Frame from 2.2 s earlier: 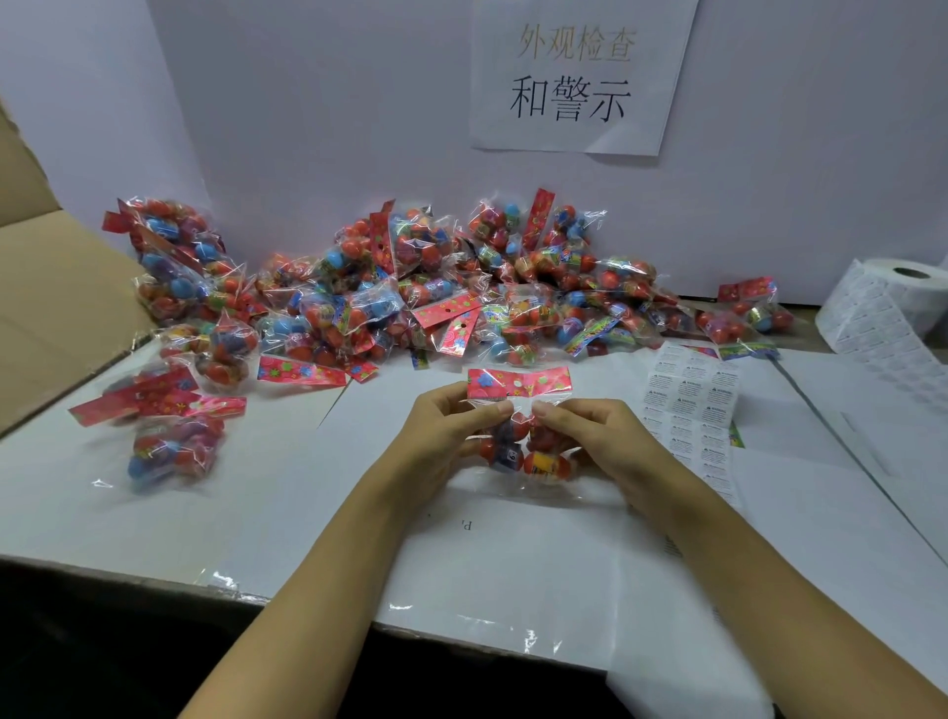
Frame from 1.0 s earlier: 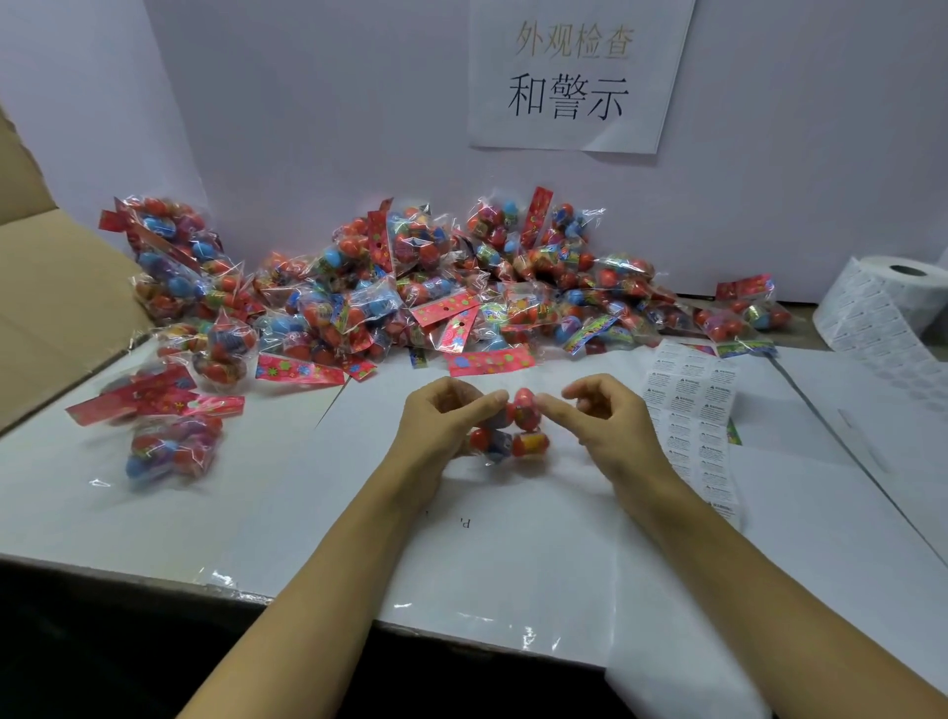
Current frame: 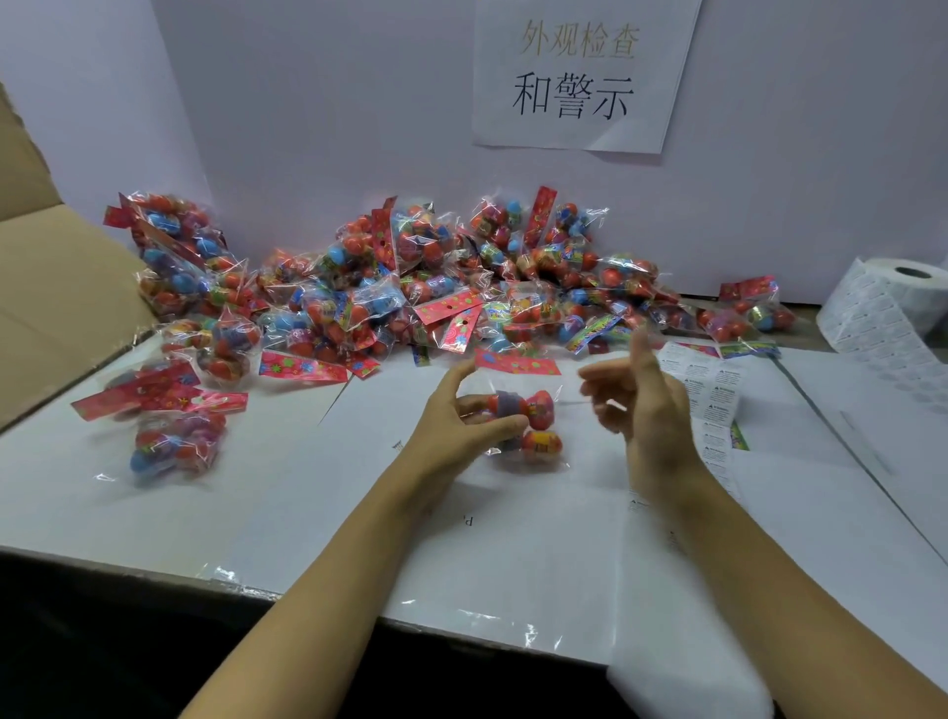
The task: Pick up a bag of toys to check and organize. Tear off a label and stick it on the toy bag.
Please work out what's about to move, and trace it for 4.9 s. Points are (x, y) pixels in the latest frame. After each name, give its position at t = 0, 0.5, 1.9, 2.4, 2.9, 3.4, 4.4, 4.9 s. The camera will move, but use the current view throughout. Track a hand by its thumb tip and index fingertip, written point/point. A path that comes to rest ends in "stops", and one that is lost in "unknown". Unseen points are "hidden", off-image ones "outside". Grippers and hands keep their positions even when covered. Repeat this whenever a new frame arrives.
clear bag of toy eggs with red header: (520, 414) (473, 394) (473, 394) (473, 394) (473, 394) (473, 394) (488, 402) (551, 394)
white strip of labels: (702, 437) (675, 482) (604, 467) (588, 467) (586, 473) (695, 441) stops
small white label sticker: hidden hidden hidden hidden (543, 434) (565, 396) (573, 348) (648, 338)
left hand: (533, 427)/(484, 358) (630, 547)/(634, 505) (571, 470)/(560, 437) (548, 446)/(524, 383) (556, 458)/(529, 375) (564, 401)/(576, 415) (504, 414)/(482, 383) (540, 386)/(503, 370)
right hand: (642, 326)/(584, 375) (703, 297)/(653, 330) (579, 403)/(581, 399) (561, 438)/(568, 414) (559, 441)/(563, 441) (573, 396)/(577, 401) (565, 385)/(576, 354) (565, 397)/(631, 339)

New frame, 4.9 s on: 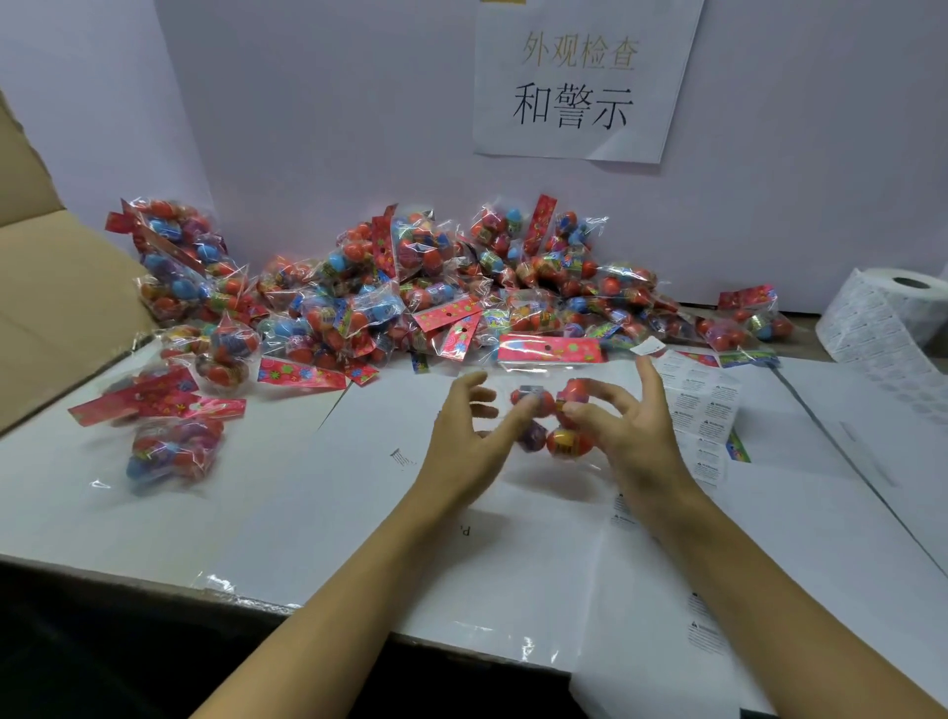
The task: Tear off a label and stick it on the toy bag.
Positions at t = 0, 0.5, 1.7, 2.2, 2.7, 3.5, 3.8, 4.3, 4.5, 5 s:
clear bag of toy eggs with red header: (550, 403) (541, 419) (525, 372) (526, 371) (520, 365) stops
small white label sticker: (647, 347) (632, 336) (550, 411) (547, 413) (544, 412) (544, 399) (541, 400) (540, 417) (540, 414) (536, 405)
left hand: (539, 395)/(501, 378) (533, 400)/(539, 404) (549, 424)/(521, 347) (535, 412)/(520, 350) (527, 397)/(515, 353) (539, 404)/(508, 340) (535, 407)/(507, 343) (531, 398)/(516, 356) (526, 396)/(516, 356) (532, 403)/(509, 347)
right hand: (564, 406)/(630, 348) (561, 395)/(621, 343) (562, 408)/(565, 417) (556, 407)/(561, 418) (556, 401)/(559, 416) (547, 403)/(568, 388) (552, 405)/(579, 358) stops

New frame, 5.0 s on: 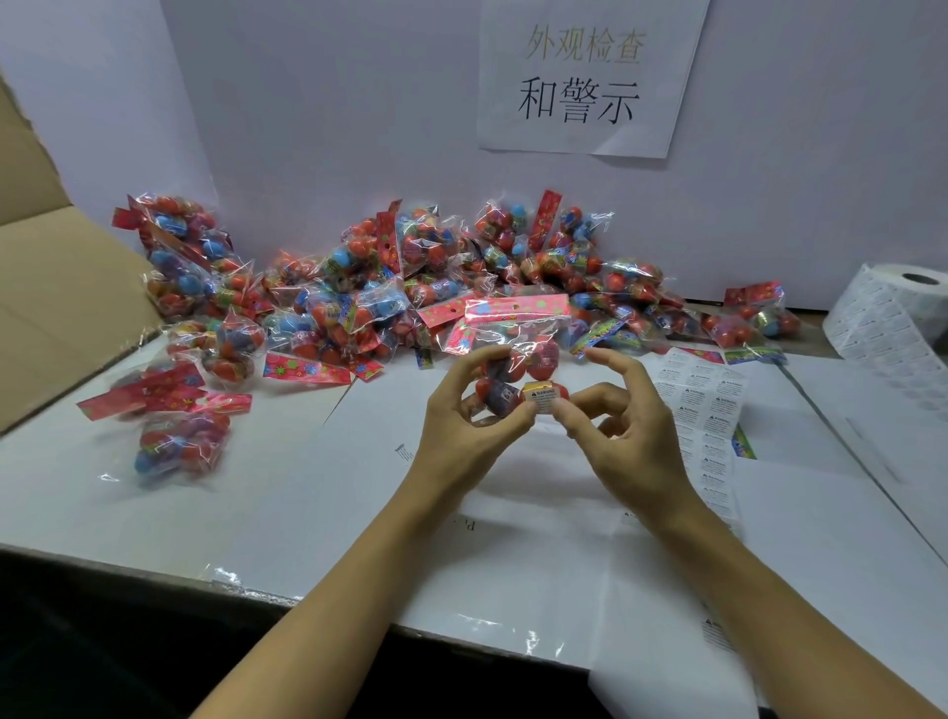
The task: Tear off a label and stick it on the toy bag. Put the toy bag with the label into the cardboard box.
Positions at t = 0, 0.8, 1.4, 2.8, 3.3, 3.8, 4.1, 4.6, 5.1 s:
clear bag of toy eggs with red header: (520, 365) (546, 419) (535, 403) (589, 436) hidden hidden hidden hidden hidden
small white label sticker: (541, 400) (560, 467) (556, 445) (622, 469) hidden hidden hidden hidden hidden
left hand: (536, 399)/(514, 342) (532, 401)/(536, 411) (505, 379)/(516, 390) (552, 409)/(563, 415) unknown
right hand: (556, 401)/(581, 351) (564, 394)/(566, 409) (562, 406)/(561, 393) (615, 441)/(610, 437) unknown

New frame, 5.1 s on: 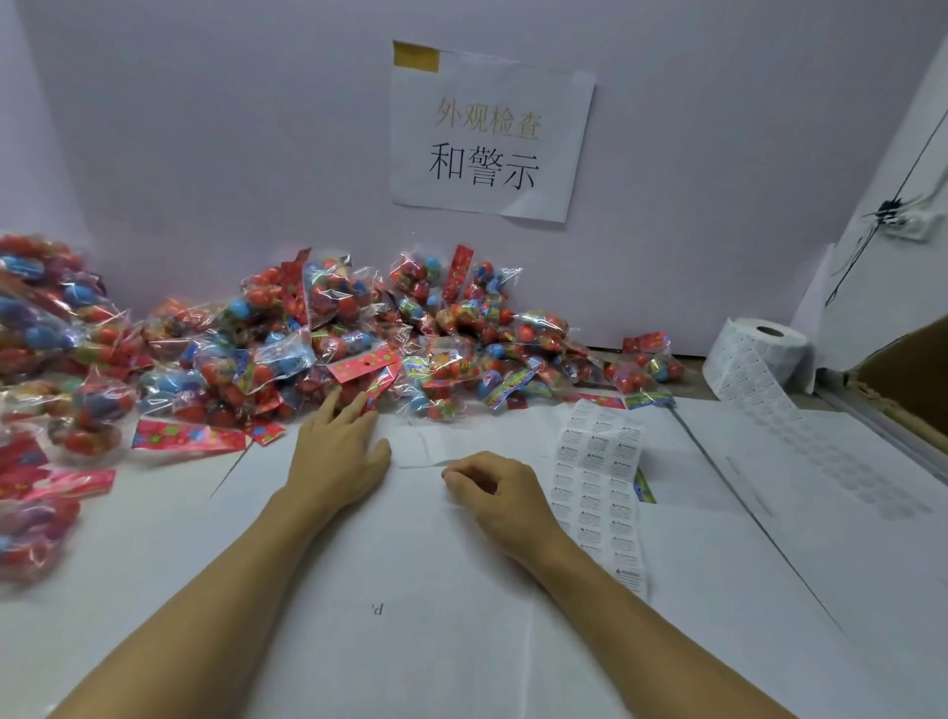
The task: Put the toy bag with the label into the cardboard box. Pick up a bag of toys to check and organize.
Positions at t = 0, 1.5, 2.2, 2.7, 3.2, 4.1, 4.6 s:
clear bag of toy eggs with red header: (341, 377) (450, 494) (435, 432) (434, 432) (445, 431) (431, 437) (435, 442)
left hand: (382, 437)/(372, 411) (441, 473)/(441, 474) (419, 447)/(424, 442) (418, 447)/(419, 442) (427, 460)/(442, 442) (421, 451)/(425, 442) (423, 454)/(426, 439)
right hand: (450, 475)/(444, 477) (451, 462)/(446, 483) (463, 459)/(466, 441) (461, 459)/(472, 440) (460, 455)/(457, 448) (461, 451)/(451, 458) (461, 456)/(450, 467)

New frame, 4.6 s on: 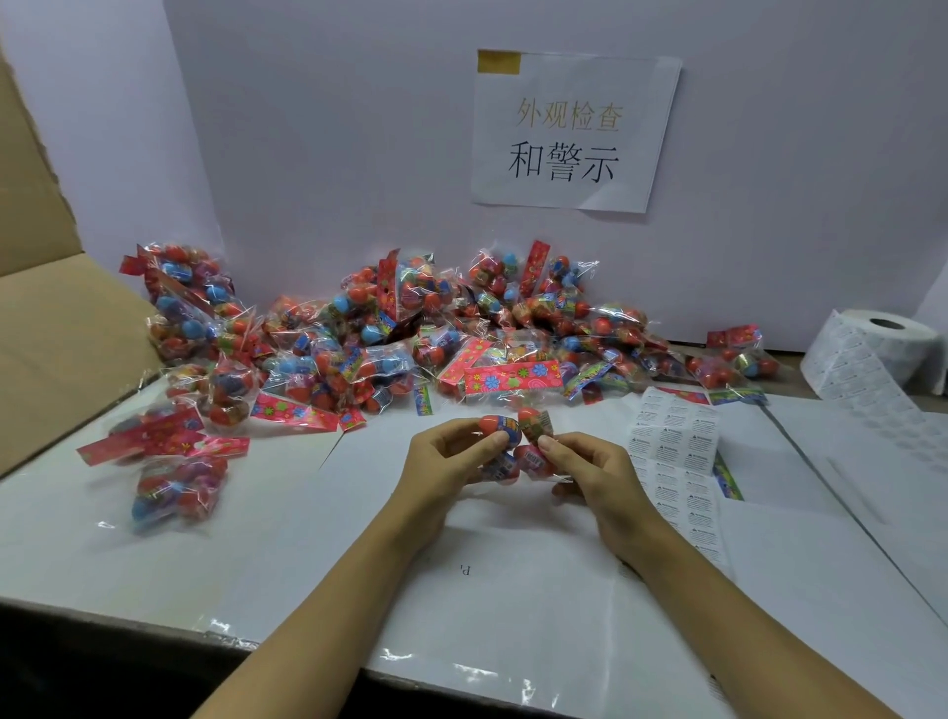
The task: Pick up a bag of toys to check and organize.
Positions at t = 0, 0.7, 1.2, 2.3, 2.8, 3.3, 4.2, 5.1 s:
clear bag of toy eggs with red header: (515, 426) (518, 423) (513, 403) (529, 411) (532, 404) (529, 391) (543, 398) (547, 390)
left hand: (507, 434)/(508, 422) (508, 439)/(478, 444) (508, 448)/(513, 435) (527, 434)/(537, 458) (522, 436)/(532, 442) (501, 425)/(526, 433) (532, 472)/(525, 443) (512, 426)/(534, 439)
right hand: (540, 439)/(530, 449) (543, 432)/(545, 437) (532, 440)/(529, 443) (543, 430)/(546, 475) (539, 435)/(553, 466) (557, 422)/(542, 447) (516, 455)/(527, 421) (547, 439)/(549, 444)

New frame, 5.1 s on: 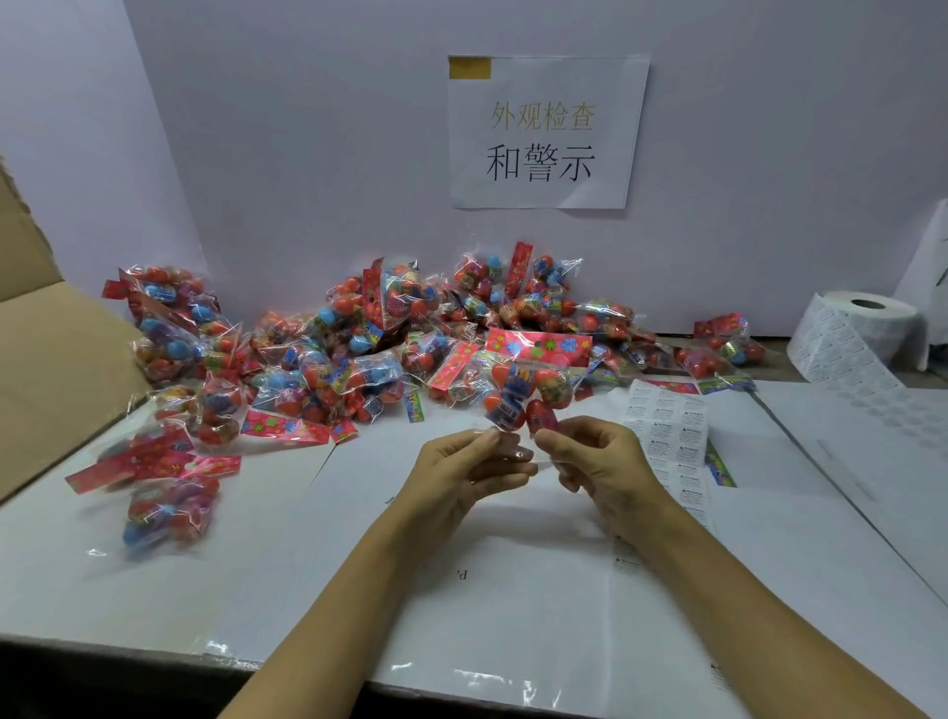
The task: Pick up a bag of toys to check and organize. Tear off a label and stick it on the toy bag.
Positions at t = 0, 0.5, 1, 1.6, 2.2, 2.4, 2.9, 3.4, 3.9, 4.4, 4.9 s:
white strip of labels: (670, 474) (670, 474) (670, 474) (670, 474) (670, 474) (670, 474) (670, 474) (638, 526) (615, 516) (584, 516) (585, 518)
clear bag of toy eggs with red header: (529, 390) (523, 388) (502, 421) (515, 459) (507, 478) (510, 477) (435, 454) stops
left hand: (500, 427)/(524, 439) (487, 430)/(517, 441) (488, 419)/(503, 427) (514, 443)/(514, 443) (514, 456)/(516, 465) (516, 454)/(516, 464) (528, 461)/(465, 386) (613, 586)/(626, 551) (580, 542)/(546, 493) (537, 492)/(542, 493) (542, 501)/(548, 496)
right hand: (536, 438)/(539, 443) (555, 454)/(540, 444) (562, 488)/(527, 479) (542, 414)/(525, 455) (523, 455)/(525, 476) (524, 453)/(524, 472) (581, 390)/(568, 400) (629, 368)/(598, 385) (576, 491)/(578, 488) (576, 467)/(578, 453) (547, 499)/(549, 492)

